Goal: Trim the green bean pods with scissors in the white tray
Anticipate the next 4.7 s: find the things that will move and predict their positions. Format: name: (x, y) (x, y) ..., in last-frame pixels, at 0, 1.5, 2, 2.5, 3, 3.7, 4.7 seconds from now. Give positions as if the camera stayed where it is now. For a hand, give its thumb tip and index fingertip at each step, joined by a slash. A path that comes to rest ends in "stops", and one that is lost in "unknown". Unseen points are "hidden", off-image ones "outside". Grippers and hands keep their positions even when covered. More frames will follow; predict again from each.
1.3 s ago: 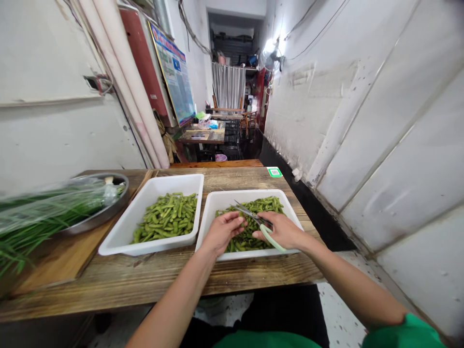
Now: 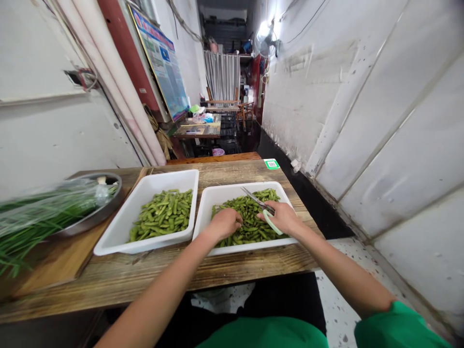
scissors with pale green handles: (264, 208) (258, 216) (257, 216) (257, 210) stops
small handful of green bean pods: hidden (237, 214) (235, 213) (227, 207) (231, 211) (211, 204) (233, 200)
left hand: (240, 225)/(242, 225) (246, 214)/(247, 219) (245, 215)/(240, 218) (234, 203)/(233, 200) (240, 210)/(237, 206) (218, 203)/(218, 201) (238, 201)/(240, 205)
right hand: (260, 216)/(263, 208) (257, 229)/(259, 219) (257, 229)/(259, 220) (256, 226)/(257, 207) (256, 229)/(255, 209) (258, 225)/(258, 213) (258, 222)/(262, 212)

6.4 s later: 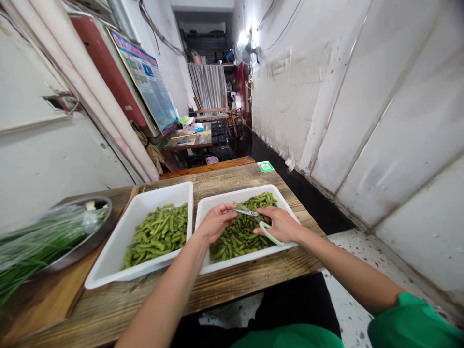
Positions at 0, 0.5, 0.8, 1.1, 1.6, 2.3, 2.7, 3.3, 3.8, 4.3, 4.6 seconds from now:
small handful of green bean pods: (231, 214) (233, 225) (233, 226) (235, 225) (231, 226) hidden hidden (231, 215) (233, 217) (233, 222) (227, 214)
left hand: (237, 214)/(236, 208) (241, 226)/(240, 224) (242, 228)/(240, 226) (242, 229)/(239, 224) (241, 230)/(237, 227) (229, 229)/(229, 229) (231, 233)/(229, 230) (241, 217)/(239, 215) (245, 220)/(242, 221) (244, 224)/(239, 224) (235, 212)/(235, 214)
right hand: (257, 233)/(256, 214) (256, 238)/(259, 226) (258, 239)/(258, 226) (259, 242)/(258, 225) (257, 237)/(260, 228) (258, 232)/(260, 215) (260, 231)/(261, 217) (260, 230)/(260, 214) (258, 233)/(260, 221) (260, 236)/(261, 225) (259, 228)/(259, 212)

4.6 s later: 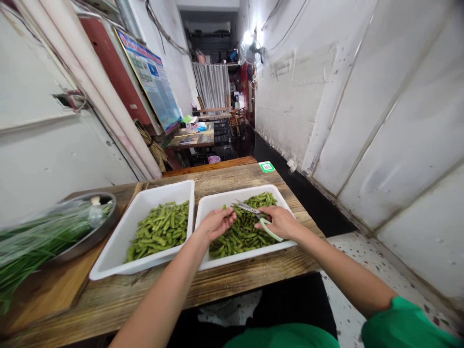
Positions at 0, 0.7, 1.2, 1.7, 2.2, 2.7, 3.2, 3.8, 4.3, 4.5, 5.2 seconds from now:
left hand: (235, 210)/(234, 212) (234, 210)/(237, 205) (242, 213)/(244, 212) (245, 216)/(244, 216) (233, 219)/(233, 214) (237, 212)/(238, 211) (239, 208)/(240, 210) (241, 214)/(239, 215) (241, 215)/(239, 215) (238, 211)/(236, 212) (239, 215)/(235, 213)
right hand: (257, 226)/(258, 211) (257, 225)/(255, 206) (257, 227)/(254, 208) (257, 230)/(256, 214) (259, 222)/(263, 216) (257, 224)/(261, 209) (258, 221)/(260, 205) (255, 230)/(255, 214) (256, 231)/(258, 221) (257, 228)/(258, 214) (256, 230)/(256, 215)

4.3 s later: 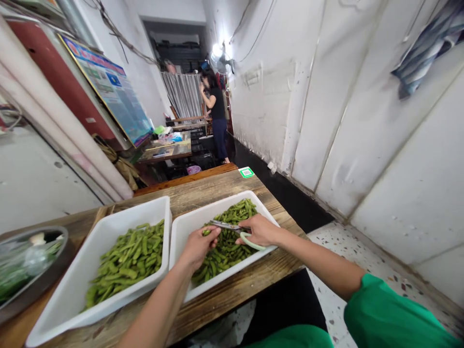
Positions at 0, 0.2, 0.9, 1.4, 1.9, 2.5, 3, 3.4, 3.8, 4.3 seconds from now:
scissors with pale green handles: (239, 230) (239, 225) (238, 227) (241, 223) stops
small handful of green bean pods: (208, 232) (204, 228) (206, 230) (201, 234) (204, 217) (206, 223) (209, 226) hidden hidden hidden
left hand: (222, 229)/(220, 229) (217, 226)/(216, 226) (219, 229)/(214, 227) (201, 229)/(201, 226) (213, 217)/(213, 218) (213, 225)/(210, 226) (216, 229)/(218, 229) (216, 229)/(216, 230) (219, 232)/(221, 228) (216, 224)/(216, 227)
right hand: (238, 244)/(240, 231) (238, 240)/(239, 224) (238, 242)/(237, 225) (240, 234)/(243, 225) (241, 230)/(245, 223) (242, 233)/(244, 226) (243, 232)/(245, 225) (242, 230)/(247, 225) (241, 229)/(244, 224) (241, 229)/(242, 220)

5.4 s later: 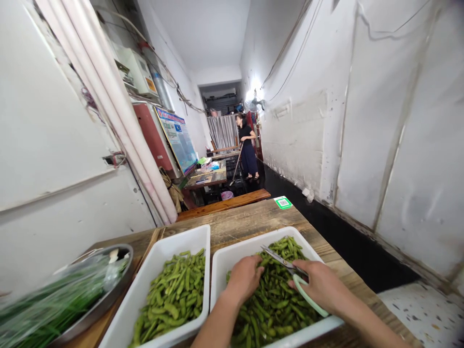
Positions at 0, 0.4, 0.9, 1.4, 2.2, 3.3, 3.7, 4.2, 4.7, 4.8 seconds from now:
scissors with pale green handles: (291, 270) (291, 269) (291, 270) (292, 270) (291, 270) (294, 260) (276, 247) (270, 232) (265, 252) (265, 252)
left hand: (262, 269)/(263, 264) (263, 272)/(263, 266) (263, 272)/(263, 266) (263, 273)/(263, 269) (262, 272)/(264, 268) (255, 257)/(256, 256) (254, 257)/(256, 258) (251, 246)/(252, 245) unknown
right hand: (292, 281)/(290, 270) (294, 282)/(289, 269) (294, 284)/(290, 274) (294, 283)/(291, 275) (294, 284)/(291, 275) (293, 272)/(293, 266) (275, 256)/(279, 255) (275, 240)/(269, 226) (275, 259)/(264, 249) (275, 260)/(264, 250)

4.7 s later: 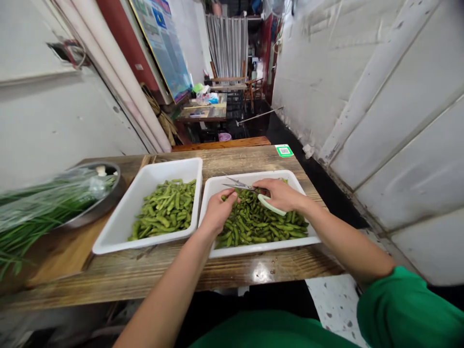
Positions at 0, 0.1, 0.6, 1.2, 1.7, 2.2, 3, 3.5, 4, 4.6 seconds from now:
scissors with pale green handles: (252, 190) (252, 191) (253, 192) (258, 201) (257, 188) (254, 190) (255, 201) (257, 189) stops
small handful of green bean pods: hidden (228, 198) (230, 199) (233, 206) (228, 197) (229, 195) (235, 207) (233, 207) (189, 179) hidden
right hand: (262, 198)/(252, 188) (262, 198)/(252, 189) (262, 201)/(253, 194) (265, 206)/(259, 202) (264, 198)/(257, 187) (264, 199)/(255, 187) (262, 208)/(258, 206) (265, 197)/(260, 190) stops

